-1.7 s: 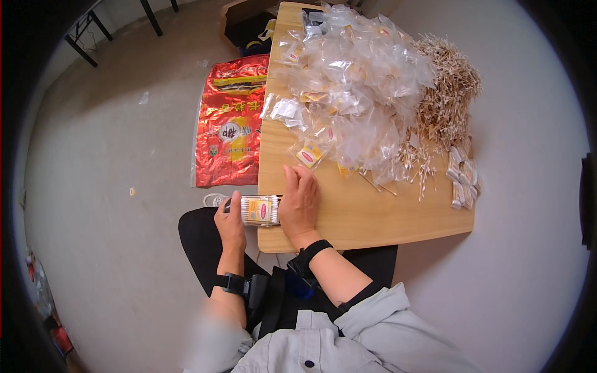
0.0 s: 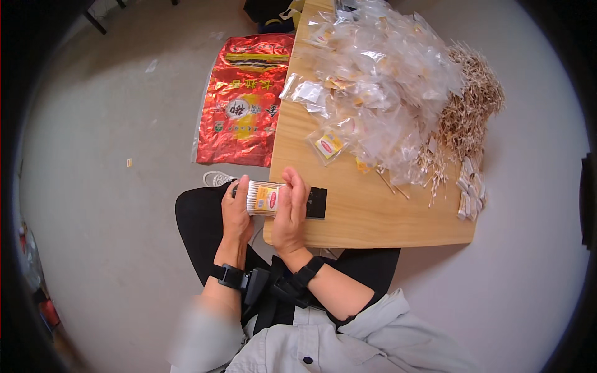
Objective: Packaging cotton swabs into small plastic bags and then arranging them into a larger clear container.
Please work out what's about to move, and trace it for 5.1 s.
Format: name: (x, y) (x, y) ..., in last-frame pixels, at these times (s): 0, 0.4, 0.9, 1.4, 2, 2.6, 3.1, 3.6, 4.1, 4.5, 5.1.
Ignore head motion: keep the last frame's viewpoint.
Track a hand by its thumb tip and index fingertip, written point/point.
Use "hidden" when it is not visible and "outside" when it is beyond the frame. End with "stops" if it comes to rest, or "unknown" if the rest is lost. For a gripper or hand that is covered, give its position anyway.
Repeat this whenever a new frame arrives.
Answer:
row of wooden cotton swabs: hidden hidden (374, 174) (358, 203) (360, 209) (361, 205) stops
single wooden cotton swab: hidden hidden hidden hidden hidden (405, 181) (381, 190) (367, 197) (366, 196) hidden hidden
left hand: (242, 176)/(251, 180) (216, 178)/(222, 179) (327, 248)/(335, 236) (360, 227)/(365, 197) (352, 247)/(370, 207) (343, 237)/(370, 206) (346, 235)/(373, 207) (347, 235)/(372, 206) stops
right hand: (286, 189)/(289, 169) (305, 191)/(314, 175) (386, 182)/(389, 180) (379, 196)/(386, 188) (382, 202)/(386, 200) (410, 190)/(414, 189) (385, 201)/(387, 198) (393, 189)/(397, 179) (392, 199)/(394, 196) (404, 194)/(415, 189) (388, 200)/(388, 200)

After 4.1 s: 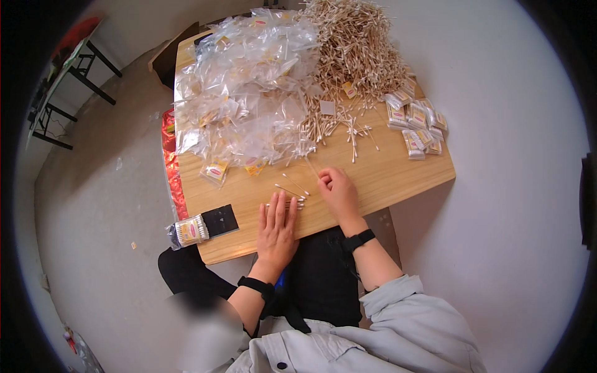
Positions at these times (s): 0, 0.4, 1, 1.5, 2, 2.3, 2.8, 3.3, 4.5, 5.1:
right hand: (320, 182)/(322, 177) (333, 170)/(341, 159) (315, 184)/(317, 184) (313, 176)/(314, 173) (316, 151)/(324, 146) (335, 158)/(339, 159) (340, 151)/(352, 145) (338, 164)/(340, 163) (351, 147)/(352, 139) (329, 172)/(330, 165)

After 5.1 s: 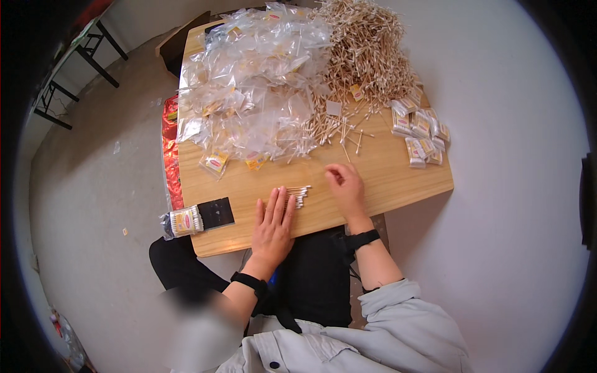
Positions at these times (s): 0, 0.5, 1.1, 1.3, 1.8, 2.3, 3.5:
row of wooden cotton swabs: hidden (293, 197) (295, 196) (294, 197) (293, 197) (291, 193) (237, 206)
right hand: (330, 172)/(331, 165) (338, 164)/(339, 163) (321, 176)/(319, 164) (309, 186)/(310, 168) (322, 173)/(315, 161) (321, 175)/(311, 161) (252, 183)/(246, 173)

